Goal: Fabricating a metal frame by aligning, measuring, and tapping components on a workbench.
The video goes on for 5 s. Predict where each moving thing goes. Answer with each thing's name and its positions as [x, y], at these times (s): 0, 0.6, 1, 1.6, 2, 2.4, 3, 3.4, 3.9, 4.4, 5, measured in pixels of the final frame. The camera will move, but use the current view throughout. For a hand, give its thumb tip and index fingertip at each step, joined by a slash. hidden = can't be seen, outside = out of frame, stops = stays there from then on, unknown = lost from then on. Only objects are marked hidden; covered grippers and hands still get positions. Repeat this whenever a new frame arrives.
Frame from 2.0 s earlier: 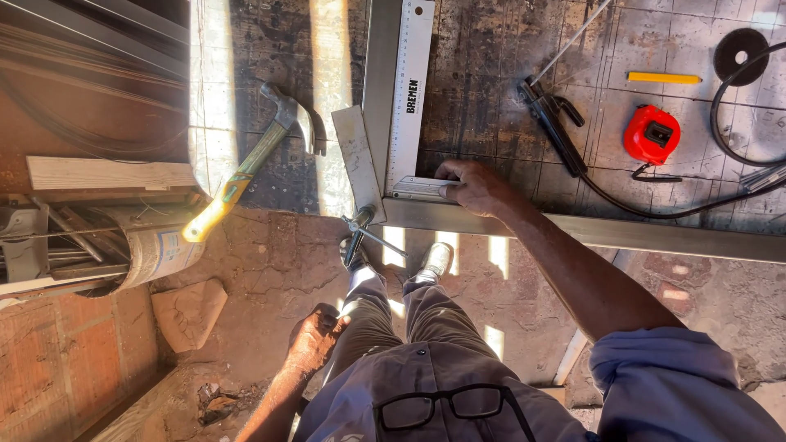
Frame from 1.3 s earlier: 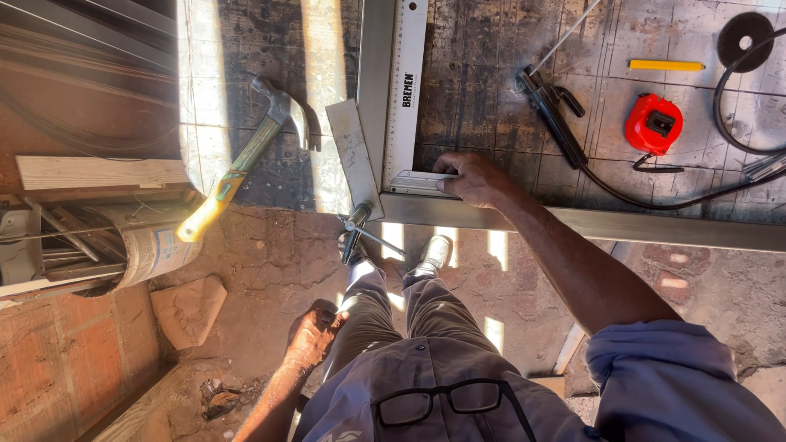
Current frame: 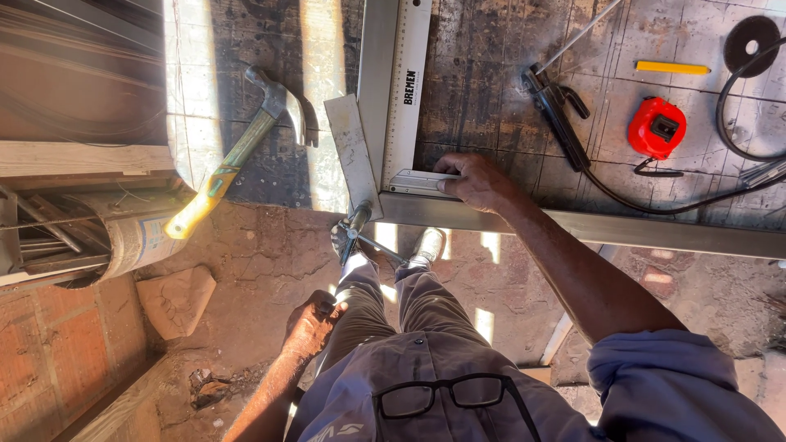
claw hammer with yellow-green handle: [236, 156] [236, 156] [236, 156] [236, 156] [240, 154] [247, 150] outside [462, 54] [445, 52] [454, 51] [497, 43]
left hand: [331, 298]/[328, 303] [345, 310]/[335, 310] [347, 305]/[337, 305] [298, 258]/[286, 254] [222, 203]/[210, 188] [242, 203]/[225, 200] outside [359, 151]/[353, 152] stops
right hand: [442, 187]/[435, 177] [442, 187]/[434, 176] [444, 187]/[435, 175] [443, 187]/[436, 175] [440, 187]/[436, 173] [439, 144]/[442, 132] [409, 79]/[416, 55] [439, 109]/[437, 109] [430, 112]/[423, 108] [438, 110]/[434, 107] [444, 188]/[443, 165]

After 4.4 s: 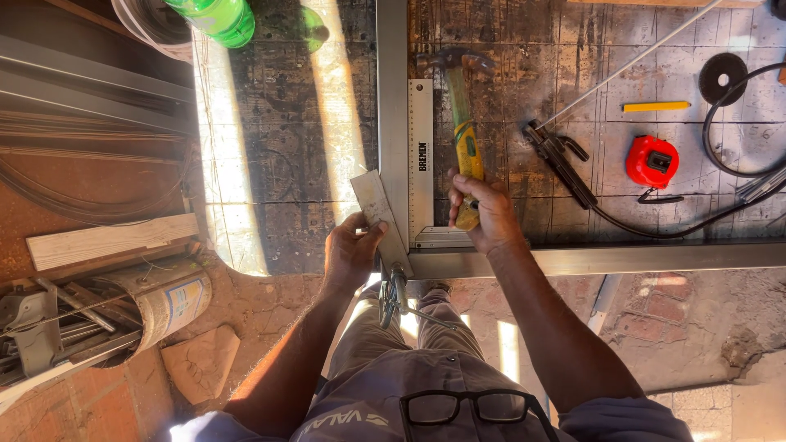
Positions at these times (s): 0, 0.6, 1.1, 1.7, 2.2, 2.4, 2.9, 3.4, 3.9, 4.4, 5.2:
claw hammer with yellow-green handle: [464, 129] [500, 113] stops
right hand: [457, 181]/[451, 176] [468, 243]/[464, 222] [457, 238]/[461, 227] [460, 240]/[452, 233] [462, 242]/[447, 234] [463, 243]/[448, 235] [462, 244]/[446, 235] [460, 243]/[445, 233] stops

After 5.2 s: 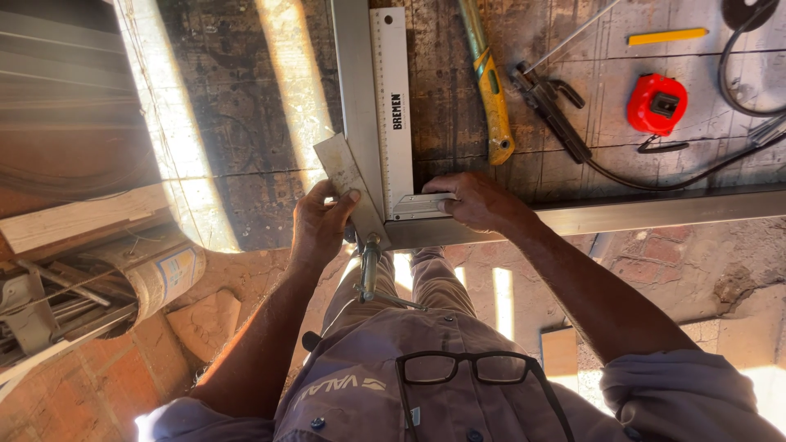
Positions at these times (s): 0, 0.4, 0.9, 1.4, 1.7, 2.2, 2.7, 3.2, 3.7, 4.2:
claw hammer with yellow-green handle: [481, 54] [481, 54] [481, 54] [481, 54] [481, 54] [481, 54] [481, 54] [472, 64] [437, 76] [433, 77]
left hand: [357, 196]/[349, 196] [356, 197]/[347, 196] [354, 196]/[347, 195] [355, 196]/[349, 194] [354, 196]/[348, 195] [355, 195]/[350, 194] [355, 195]/[351, 194] [372, 220]/[356, 211] stops
right hand: [439, 206]/[422, 193] [439, 207]/[422, 191] [452, 208]/[434, 194] [440, 209]/[425, 195] [442, 208]/[427, 194] [442, 207]/[426, 194] [442, 194]/[437, 188] [461, 131]/[477, 105] [419, 129]/[428, 117] [415, 130]/[423, 116]

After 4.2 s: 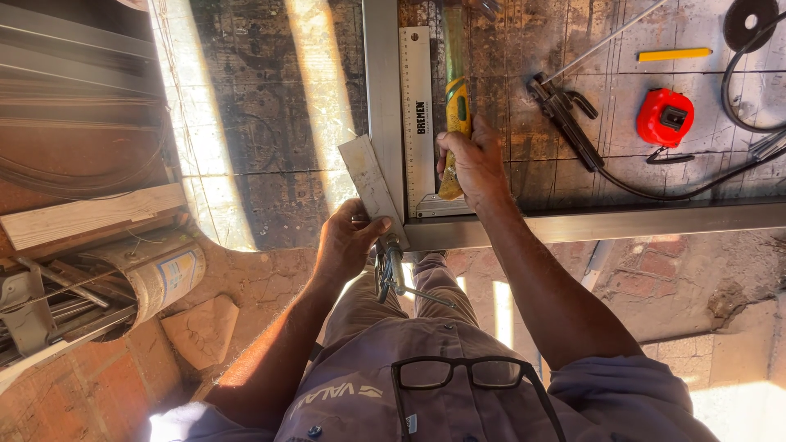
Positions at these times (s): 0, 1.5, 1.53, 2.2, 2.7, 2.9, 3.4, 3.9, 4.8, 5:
claw hammer with yellow-green handle: [457, 86] [501, 69] stops
right hand: [438, 136]/[445, 123] [461, 206]/[469, 194] [459, 208]/[469, 195] [462, 209]/[451, 201] [465, 210]/[453, 203] [468, 209]/[457, 204] [464, 209]/[452, 203] stops

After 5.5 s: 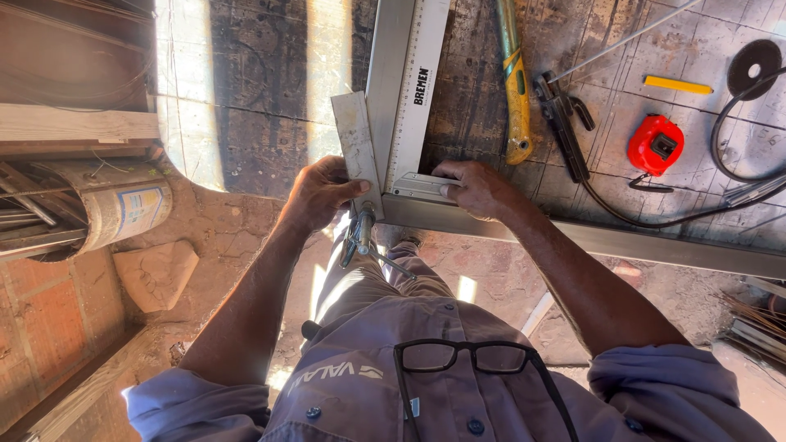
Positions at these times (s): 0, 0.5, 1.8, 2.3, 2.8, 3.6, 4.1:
claw hammer with yellow-green handle: [512, 56] [512, 56] [468, 63] [469, 63] [509, 55] stops
white Bremen try square: [416, 101] [439, 107] stops
right hand: [443, 191]/[432, 181] [471, 188]/[461, 181] [445, 107]/[460, 99] [445, 106]/[460, 94] [492, 115]/[518, 87] [470, 185]/[460, 159] [465, 192]/[460, 172]

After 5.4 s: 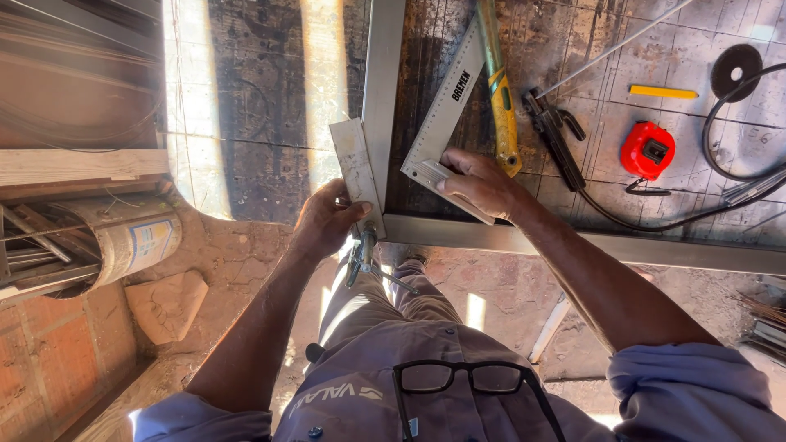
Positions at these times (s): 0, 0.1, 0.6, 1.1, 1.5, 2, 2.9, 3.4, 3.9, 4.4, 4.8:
white Bremen try square: [452, 99] [455, 99] [451, 112] [418, 125] [413, 123] [409, 122] [410, 122] [410, 121] [420, 123] [410, 122] [409, 122]
right hand: [440, 190]/[439, 179] [451, 179]/[450, 176] [458, 210]/[452, 197] [431, 206]/[422, 196] [425, 202]/[415, 193] [421, 204]/[411, 194] [421, 205]/[411, 194] [420, 207]/[410, 196] [430, 207]/[420, 197] [420, 206]/[409, 194] [419, 205]/[409, 194]

